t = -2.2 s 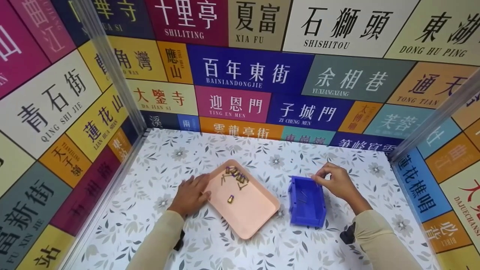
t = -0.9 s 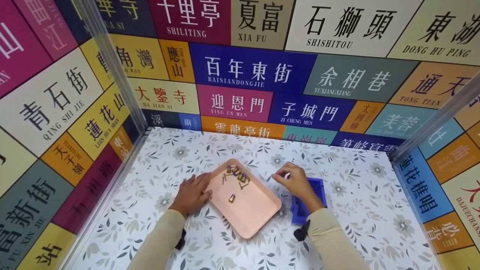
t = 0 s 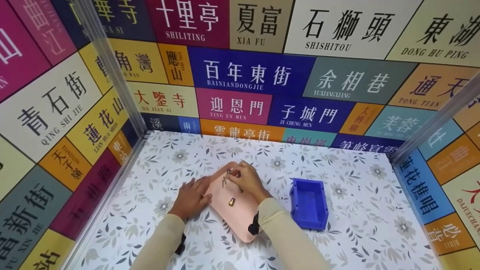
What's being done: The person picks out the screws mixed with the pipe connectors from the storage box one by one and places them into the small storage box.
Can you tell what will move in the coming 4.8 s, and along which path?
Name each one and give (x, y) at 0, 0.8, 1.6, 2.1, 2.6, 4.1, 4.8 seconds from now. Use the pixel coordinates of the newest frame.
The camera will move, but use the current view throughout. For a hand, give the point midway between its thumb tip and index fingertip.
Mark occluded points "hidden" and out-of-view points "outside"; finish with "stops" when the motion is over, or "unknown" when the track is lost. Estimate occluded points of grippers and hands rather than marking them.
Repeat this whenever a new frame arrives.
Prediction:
small dark screw: hidden hidden hidden hidden hidden (252, 167) (306, 175)
right hand: (234, 172) (229, 178) (229, 177) (232, 180) (233, 181) (260, 164) (311, 171)

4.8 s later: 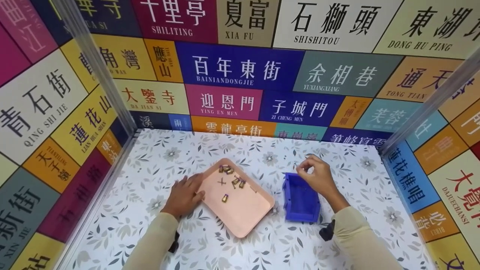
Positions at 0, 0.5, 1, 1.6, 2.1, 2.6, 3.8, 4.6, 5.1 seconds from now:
small dark screw: (297, 170) (306, 173) hidden hidden hidden hidden hidden hidden hidden
right hand: (303, 165) (313, 170) (313, 173) (314, 173) (313, 172) (293, 174) (253, 180) (256, 187) (256, 187)

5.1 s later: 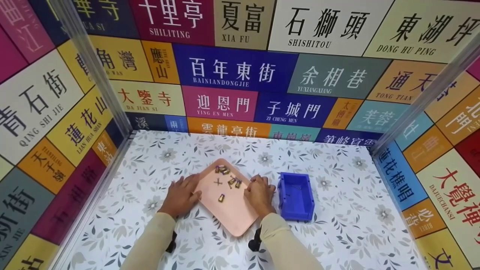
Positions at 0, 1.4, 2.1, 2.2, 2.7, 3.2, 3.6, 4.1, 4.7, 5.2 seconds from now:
small dark screw: (246, 188) (285, 172) hidden hidden hidden hidden hidden hidden hidden hidden
right hand: (252, 187) (291, 168) (304, 171) (304, 172) (304, 172) (303, 174) (303, 175) (291, 171) (250, 164) (229, 166)

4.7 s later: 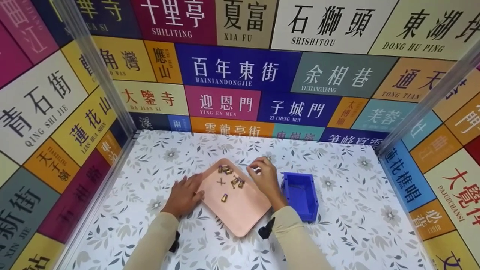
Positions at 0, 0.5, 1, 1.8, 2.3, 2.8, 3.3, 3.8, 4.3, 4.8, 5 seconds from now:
small dark screw: (221, 181) (221, 181) (221, 181) hidden hidden (222, 173) (242, 165) (274, 164) (300, 172) hidden hidden
right hand: (253, 164) (232, 166) (228, 166) (227, 176) (226, 174) (229, 170) (248, 162) (279, 161) (304, 170) (309, 173) (309, 173)

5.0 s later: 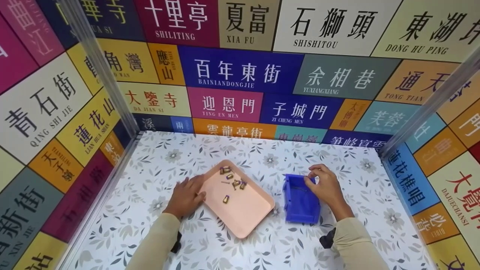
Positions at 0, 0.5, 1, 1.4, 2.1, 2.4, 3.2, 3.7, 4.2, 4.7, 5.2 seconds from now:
small dark screw: hidden hidden hidden hidden hidden hidden hidden (232, 168) (263, 161) (287, 160) (299, 165)
right hand: (311, 175) (311, 177) (288, 172) (250, 166) (226, 173) (227, 178) (229, 177) (238, 167) (268, 159) (293, 159) (305, 164)

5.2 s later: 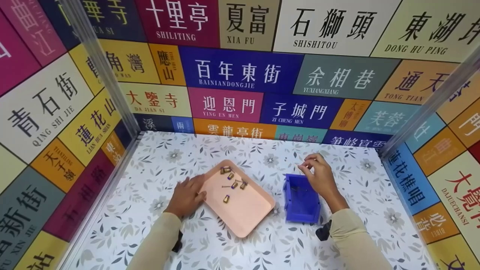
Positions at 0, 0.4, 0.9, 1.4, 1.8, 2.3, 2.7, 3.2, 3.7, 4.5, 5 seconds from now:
small dark screw: (226, 186) (226, 186) (226, 186) (226, 186) (226, 186) (226, 186) (226, 186) hidden hidden (237, 173) (261, 163)
right hand: (305, 164) (309, 166) (310, 169) (304, 169) (275, 169) (242, 167) (229, 176) (228, 182) (229, 181) (242, 171) (266, 162)

